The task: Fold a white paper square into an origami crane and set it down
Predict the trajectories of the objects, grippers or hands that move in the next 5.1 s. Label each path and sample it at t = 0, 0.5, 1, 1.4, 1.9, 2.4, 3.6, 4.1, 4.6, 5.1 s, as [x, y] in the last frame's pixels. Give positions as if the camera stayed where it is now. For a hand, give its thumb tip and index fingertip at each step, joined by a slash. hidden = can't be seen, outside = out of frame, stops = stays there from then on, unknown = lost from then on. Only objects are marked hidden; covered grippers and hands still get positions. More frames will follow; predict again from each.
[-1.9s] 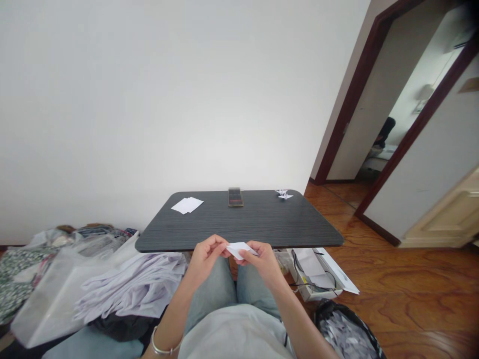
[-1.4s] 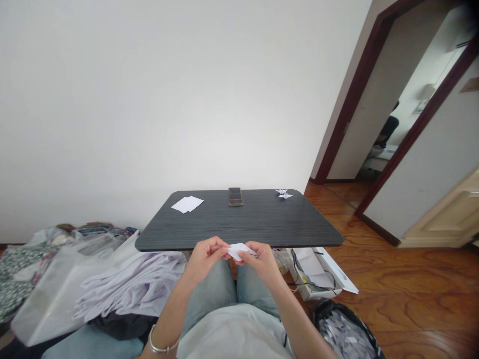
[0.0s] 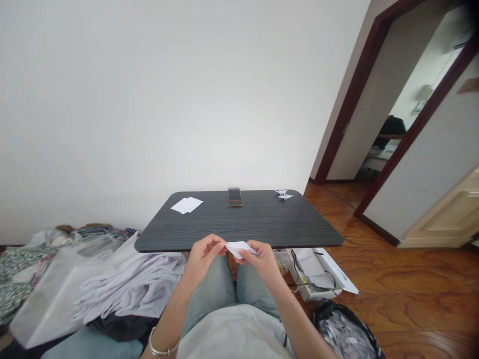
left hand: [224, 242]/[227, 246] [225, 246]/[226, 249] [225, 246]/[225, 252] [225, 242]/[226, 246] [231, 247]/[228, 249] [227, 242]/[230, 236] [230, 243]/[230, 243] [231, 245]/[227, 247] [227, 242]/[229, 238] [236, 247]/[232, 254]

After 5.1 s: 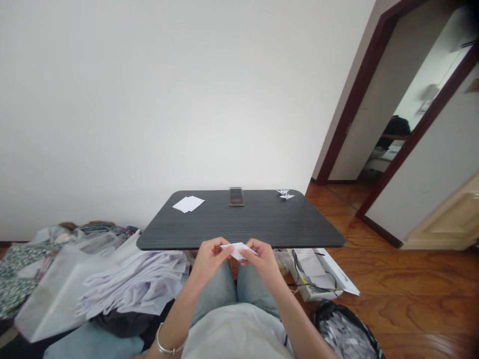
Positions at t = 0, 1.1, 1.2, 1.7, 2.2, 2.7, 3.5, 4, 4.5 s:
left hand: [237, 247]/[233, 254] [235, 249]/[234, 258] [233, 249]/[231, 259] [229, 248]/[226, 257] [225, 245]/[231, 253] [233, 246]/[229, 255] [240, 249]/[241, 252] [242, 253]/[241, 260] [237, 244]/[234, 251]

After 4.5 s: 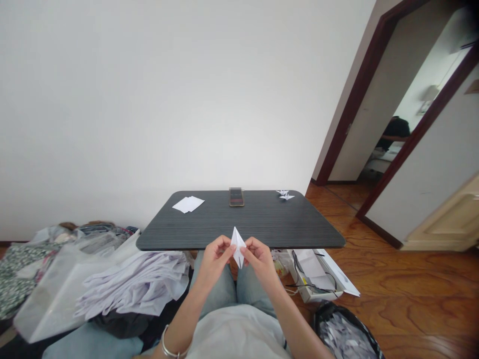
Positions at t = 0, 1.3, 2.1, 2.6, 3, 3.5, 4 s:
folded white origami paper: [237, 246] [233, 256] [244, 261] [243, 261] [240, 255] [240, 259] [243, 245]
left hand: [237, 245]/[234, 252] [230, 238]/[229, 246] [245, 258]/[238, 266] [246, 259]/[239, 266] [242, 253]/[236, 262] [243, 256]/[236, 263] [240, 255]/[239, 250]
right hand: [240, 247]/[244, 254] [235, 254]/[241, 261] [246, 244]/[251, 252] [248, 242]/[251, 252] [247, 243]/[248, 253] [244, 245]/[249, 255] [249, 240]/[252, 249]

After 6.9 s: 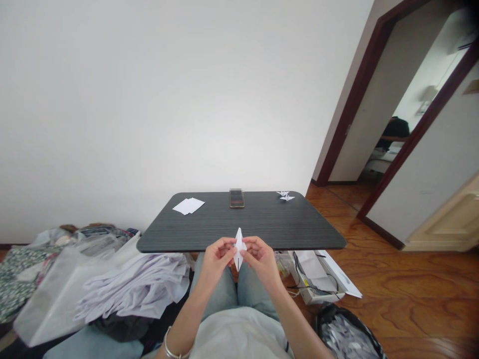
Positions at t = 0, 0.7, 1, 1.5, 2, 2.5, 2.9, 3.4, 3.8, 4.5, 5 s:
left hand: [239, 248]/[238, 244] [240, 252]/[239, 253] stops
right hand: [240, 251]/[242, 243] [241, 250]/[242, 252] [242, 250]/[243, 251] [248, 244]/[247, 247] [243, 248]/[245, 256] stops

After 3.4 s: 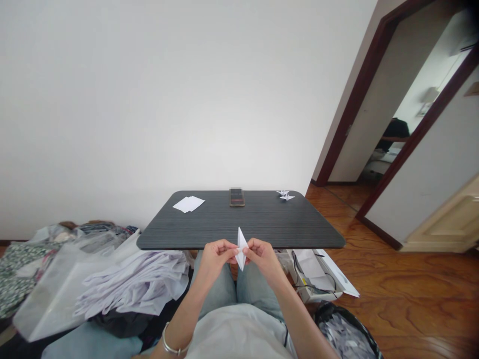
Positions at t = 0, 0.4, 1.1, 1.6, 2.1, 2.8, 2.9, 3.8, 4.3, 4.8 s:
folded white origami paper: [241, 248] [242, 248] [244, 248] [243, 248] [242, 246] [241, 245] [240, 244] [233, 236] stops
left hand: [241, 250]/[239, 252] [241, 248]/[239, 251] [242, 249]/[241, 251] [242, 249]/[240, 252] [243, 249]/[239, 250] [241, 246]/[234, 237] [240, 245]/[233, 236] [232, 238]/[226, 233] stops

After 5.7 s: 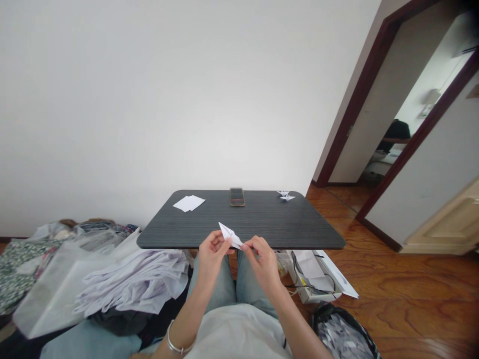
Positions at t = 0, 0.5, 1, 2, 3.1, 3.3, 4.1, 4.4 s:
folded white origami paper: [231, 236] [227, 242] [227, 241] [232, 244] [242, 239] [237, 239] [240, 243] [241, 243]
left hand: [233, 238]/[230, 233] [235, 240]/[234, 239] [234, 240]/[232, 239] [237, 244]/[235, 241] [238, 244]/[232, 247] [239, 245]/[236, 244] [242, 248]/[238, 245] [239, 246]/[239, 247]
right hand: [245, 245]/[243, 255] [243, 246]/[245, 257] [243, 248]/[246, 256] [241, 247]/[245, 253] [245, 243]/[247, 248] [242, 245]/[241, 246] [242, 245]/[241, 240] [241, 244]/[244, 247]

